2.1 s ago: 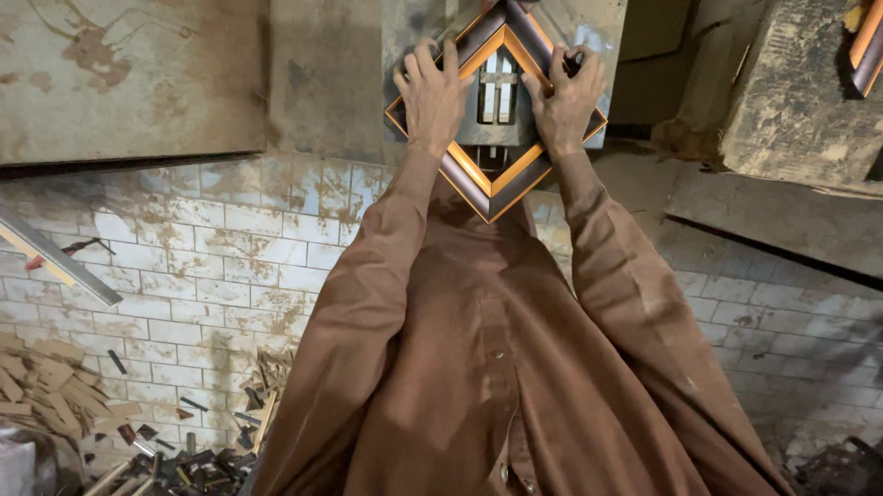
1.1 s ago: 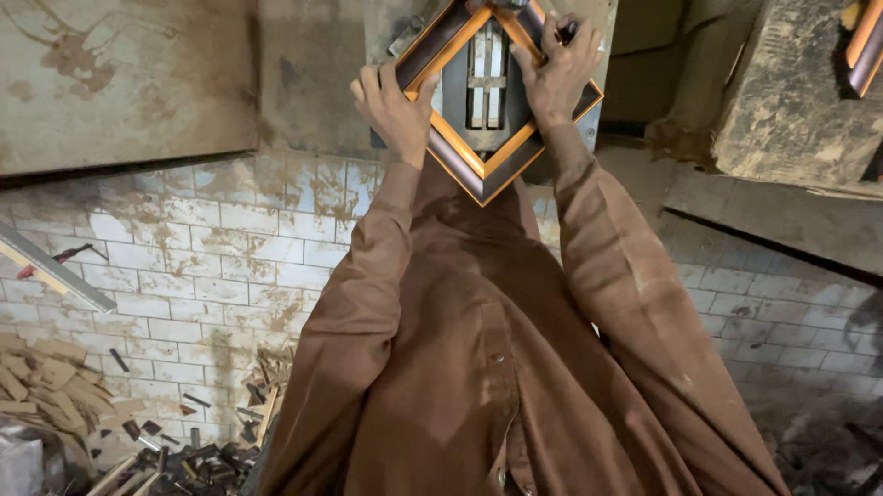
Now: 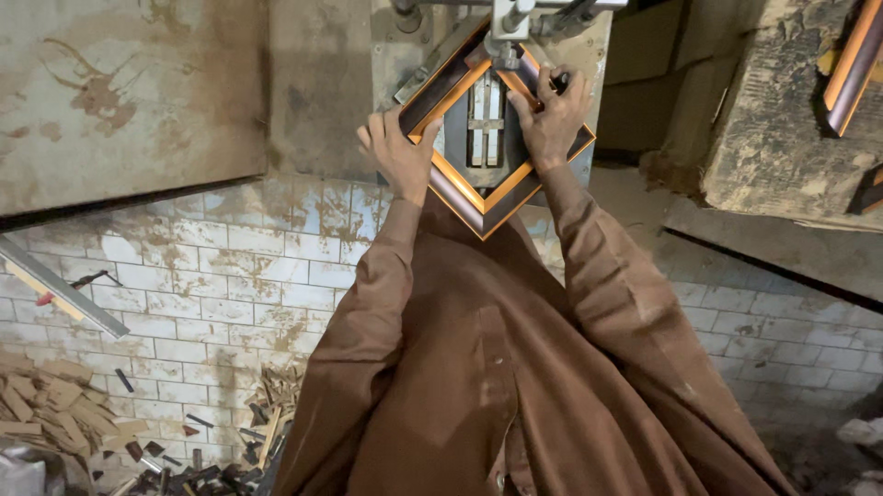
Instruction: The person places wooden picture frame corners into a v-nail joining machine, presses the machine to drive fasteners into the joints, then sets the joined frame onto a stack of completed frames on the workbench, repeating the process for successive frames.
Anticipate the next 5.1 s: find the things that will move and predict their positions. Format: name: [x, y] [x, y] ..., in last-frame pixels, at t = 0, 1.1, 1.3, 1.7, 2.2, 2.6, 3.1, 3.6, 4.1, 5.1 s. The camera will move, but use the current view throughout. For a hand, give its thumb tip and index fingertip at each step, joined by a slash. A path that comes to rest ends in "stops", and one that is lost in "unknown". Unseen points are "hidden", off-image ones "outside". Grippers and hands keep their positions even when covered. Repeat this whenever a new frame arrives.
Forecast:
square wooden picture frame, dark with orange trim: [486, 131] [456, 185] [461, 192] [478, 167] [487, 124] [487, 125] [486, 152] [487, 148] [486, 151] [485, 155]
left hand: [442, 121]/[404, 111] [431, 252]/[412, 216] [382, 205]/[376, 195] [431, 163]/[427, 131] [455, 97]/[452, 60] [461, 90]/[442, 44] [460, 120]/[438, 77] [459, 118]/[438, 79] [459, 120]/[437, 86] [459, 127]/[437, 91]
right hand: [506, 93]/[542, 63] [465, 171]/[498, 113] [473, 154]/[501, 89] [531, 173]/[581, 147] [518, 101]/[551, 59] [507, 84]/[541, 42] [507, 114]/[538, 79] [509, 117]/[540, 81] [505, 114]/[538, 78] [511, 121]/[535, 89]

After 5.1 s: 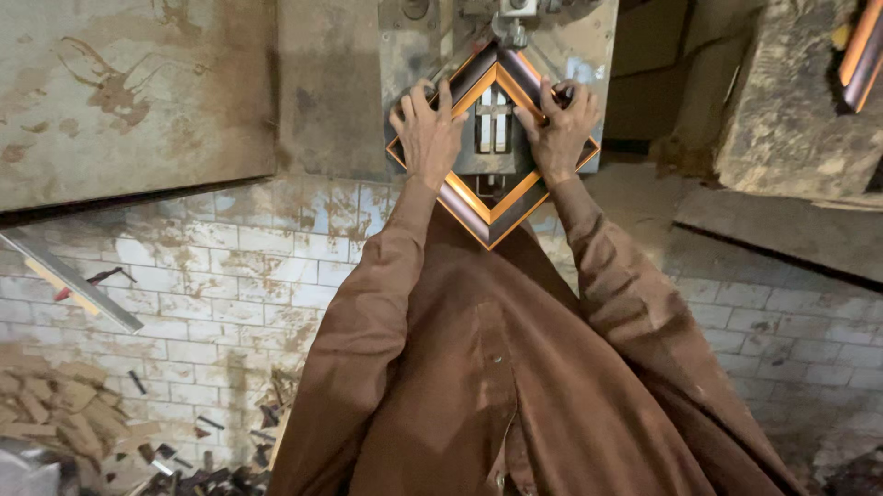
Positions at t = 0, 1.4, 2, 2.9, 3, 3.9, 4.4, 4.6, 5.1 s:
square wooden picture frame, dark with orange trim: [493, 143] [494, 110] [495, 117] [493, 119] [493, 118] [495, 118] [487, 119] [476, 169] [697, 136]
left hand: [466, 115]/[444, 80] [470, 75]/[445, 30] [448, 102]/[410, 94] [450, 106]/[412, 101] [452, 105]/[411, 103] [449, 107]/[411, 100] [442, 189]/[406, 169] [460, 237]/[454, 235] [603, 137]/[604, 121]
right hand: [518, 108]/[541, 75] [510, 67]/[546, 26] [509, 73]/[548, 33] [513, 77]/[546, 45] [511, 78]/[546, 47] [510, 81]/[543, 48] [511, 75]/[560, 42] [506, 139]/[542, 113] outside

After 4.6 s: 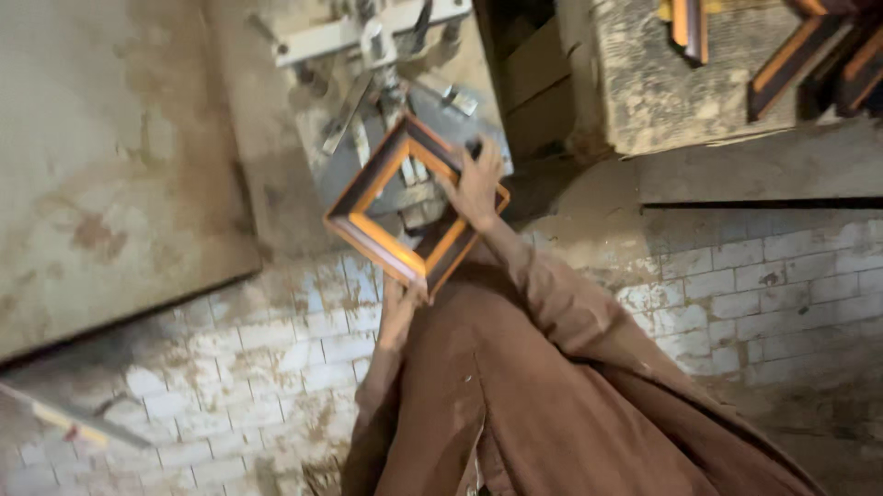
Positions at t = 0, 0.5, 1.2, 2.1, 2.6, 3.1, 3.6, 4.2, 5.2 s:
square wooden picture frame, dark with orange trim: [417, 207] [587, 123] outside hidden hidden hidden hidden hidden hidden
two-part wooden picture frame, dark with orange trim: hidden outside outside outside [878, 68] [566, 198] [427, 192] [417, 166] [411, 152]
left hand: [422, 271]/[419, 272] [506, 147]/[506, 135] outside outside [751, 77]/outside [531, 215]/[566, 178] [340, 217]/[295, 200] [363, 163]/[327, 165] [382, 142]/[350, 110]
right hand: [432, 174]/[454, 144] [819, 71]/outside [836, 74]/outside outside [868, 102]/outside [570, 230]/[566, 180] [524, 165]/[556, 122] [479, 144]/[508, 121] [440, 125]/[453, 87]

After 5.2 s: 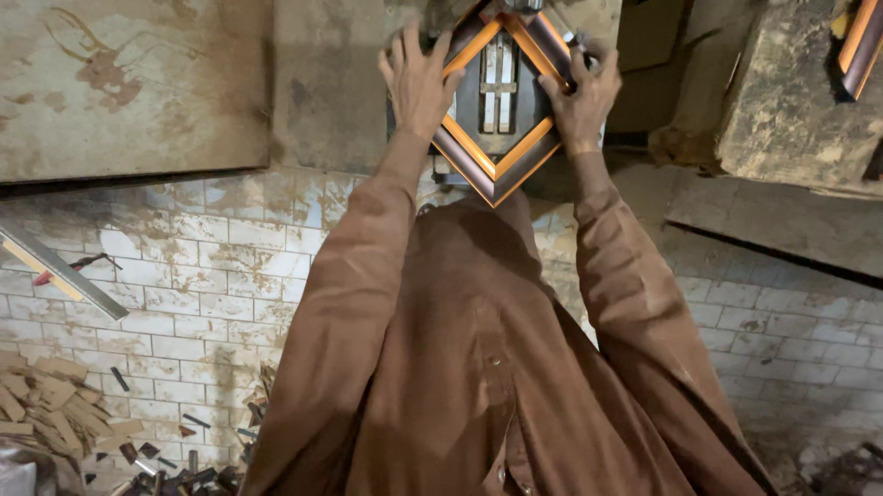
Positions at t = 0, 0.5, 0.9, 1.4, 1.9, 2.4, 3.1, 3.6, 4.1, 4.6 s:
two-part wooden picture frame, dark with orange trim: [498, 96] [497, 115] [497, 129] [495, 127] [496, 130] [498, 127] [498, 123] [500, 97] stops

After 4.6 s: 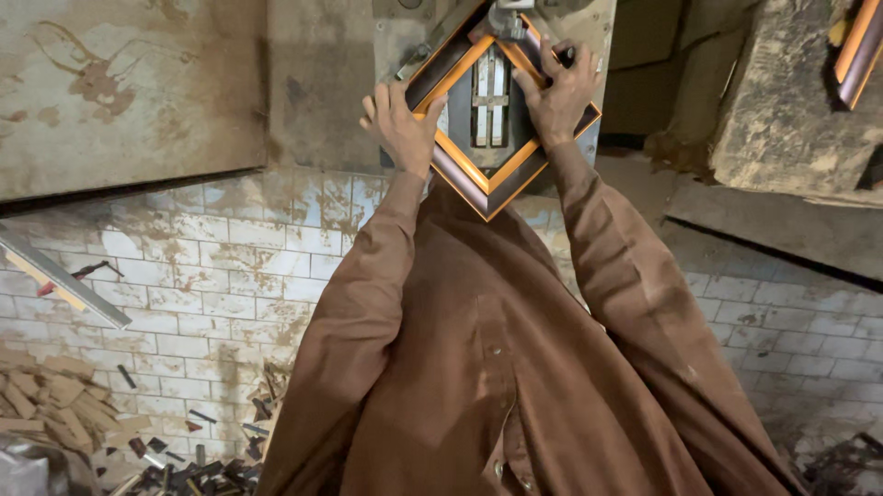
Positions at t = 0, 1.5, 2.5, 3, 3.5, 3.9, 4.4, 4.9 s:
two-part wooden picture frame, dark with orange trim: [490, 110] [458, 154] [491, 102] [492, 106] [491, 135] stops
left hand: [448, 91]/[406, 79] [434, 234]/[426, 206] [458, 73]/[453, 38] [468, 65]/[447, 26] [465, 95]/[442, 55] [464, 101]/[441, 60] [465, 102]/[441, 62] [464, 108]/[442, 71]
right hand: [509, 72]/[541, 33] [478, 132]/[521, 85] [539, 87]/[588, 47] unknown

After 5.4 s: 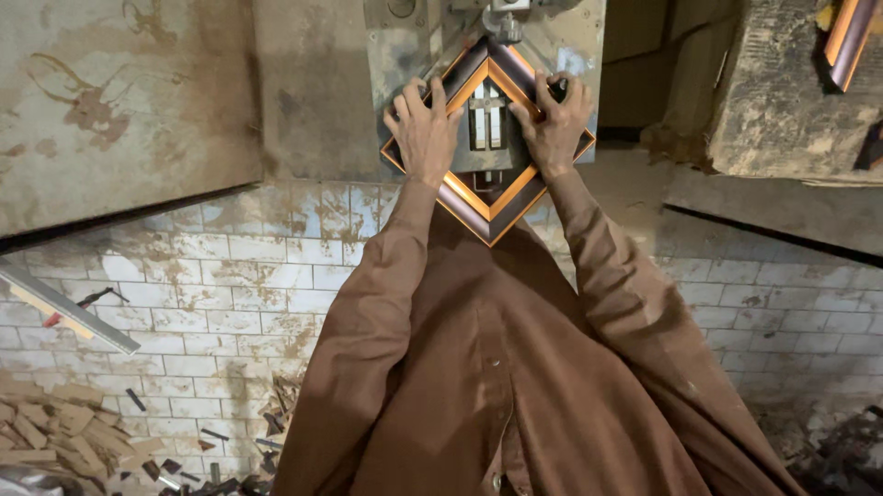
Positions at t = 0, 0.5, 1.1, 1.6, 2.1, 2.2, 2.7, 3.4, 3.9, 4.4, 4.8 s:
two-part wooden picture frame, dark with orange trim: [488, 141] [487, 142] [489, 107] [490, 111] [488, 117] [487, 118] [488, 116] [487, 112] [511, 181] outside outside
left hand: [460, 113]/[435, 78] [459, 114]/[435, 77] [464, 67]/[439, 26] [443, 96]/[399, 93] [446, 96]/[404, 96] [445, 98]/[402, 98] [446, 99]/[402, 99] [435, 132]/[389, 115] [481, 251]/[466, 223] [693, 20]/outside outside
right hand: [508, 102]/[536, 64] [509, 106]/[535, 70] [503, 64]/[535, 20] [502, 65]/[537, 27] [501, 72]/[537, 38] [499, 73]/[536, 40] [503, 73]/[539, 34] [502, 66]/[537, 24] [565, 174]/[596, 156] outside outside

